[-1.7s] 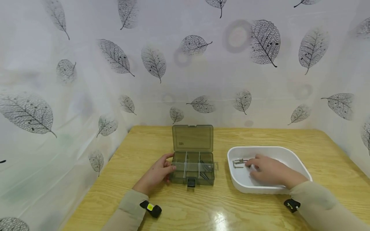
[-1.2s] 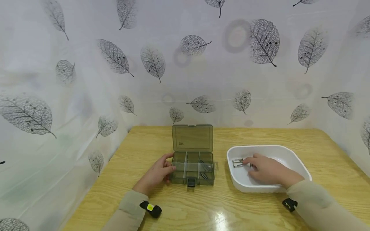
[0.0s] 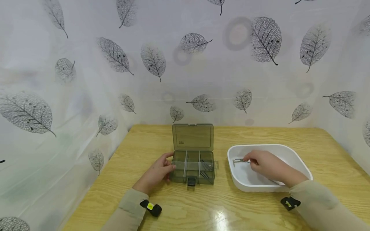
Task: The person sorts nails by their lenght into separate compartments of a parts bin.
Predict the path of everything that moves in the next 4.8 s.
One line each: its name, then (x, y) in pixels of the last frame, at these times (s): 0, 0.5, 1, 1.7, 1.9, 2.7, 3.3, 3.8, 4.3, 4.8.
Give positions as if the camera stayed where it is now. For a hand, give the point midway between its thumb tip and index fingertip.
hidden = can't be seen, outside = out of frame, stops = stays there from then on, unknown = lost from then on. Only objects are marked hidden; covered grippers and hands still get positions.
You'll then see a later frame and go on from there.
metal nail: (246, 162) (232, 159) (212, 164) hidden hidden hidden hidden hidden hidden hidden
metal nail: hidden hidden hidden hidden hidden (254, 182) (253, 178) (249, 170) (241, 167) (223, 167)
right hand: (247, 162) (231, 159) (211, 165) (216, 164) (226, 164) (254, 179) (254, 178) (251, 170) (240, 166) (222, 166)

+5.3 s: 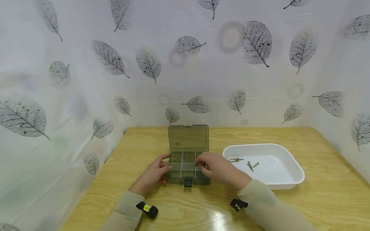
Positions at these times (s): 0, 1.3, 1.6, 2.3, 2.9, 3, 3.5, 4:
right hand: (197, 166) (209, 162) (233, 161) (257, 168) (260, 172) (261, 172) (261, 170) (251, 164)

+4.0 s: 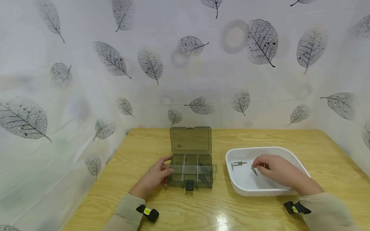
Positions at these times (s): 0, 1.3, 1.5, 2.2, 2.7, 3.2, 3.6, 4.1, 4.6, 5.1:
metal nail: (256, 167) (197, 170) (193, 170) hidden hidden hidden hidden hidden hidden hidden
right hand: (255, 168) (198, 170) (192, 171) (204, 167) (230, 164) (251, 167) (253, 170) (259, 175) (260, 175) (253, 169)

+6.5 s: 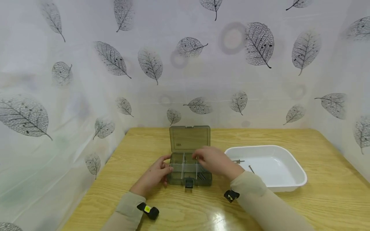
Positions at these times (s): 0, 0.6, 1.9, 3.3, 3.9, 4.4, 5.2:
metal nail: (251, 169) (251, 169) hidden (249, 176) (249, 168) (240, 166) (215, 161)
right hand: (195, 160) (188, 158) (245, 167) (250, 176) (248, 168) (240, 166) (213, 161)

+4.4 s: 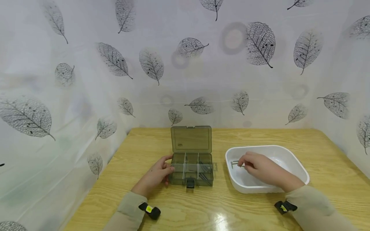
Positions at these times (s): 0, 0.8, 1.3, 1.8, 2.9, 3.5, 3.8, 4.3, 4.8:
metal nail: (242, 166) (216, 161) (200, 159) (193, 157) hidden hidden hidden hidden hidden
metal nail: (243, 161) (243, 161) (243, 161) (243, 161) (243, 161) (243, 161) (243, 161) (243, 161) (250, 169)
right hand: (242, 166) (215, 161) (198, 160) (193, 158) (221, 159) (244, 162) (247, 164) (247, 169) (253, 171)

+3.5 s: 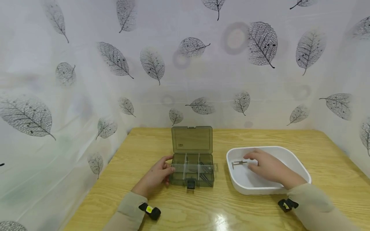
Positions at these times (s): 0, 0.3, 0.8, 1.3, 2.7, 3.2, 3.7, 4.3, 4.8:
metal nail: (244, 162) (244, 162) (244, 162) (252, 170) (241, 167) (226, 166) (205, 168) (186, 167) hidden
right hand: (245, 162) (248, 165) (248, 170) (254, 172) (241, 168) (225, 166) (204, 169) (186, 169) (182, 167)

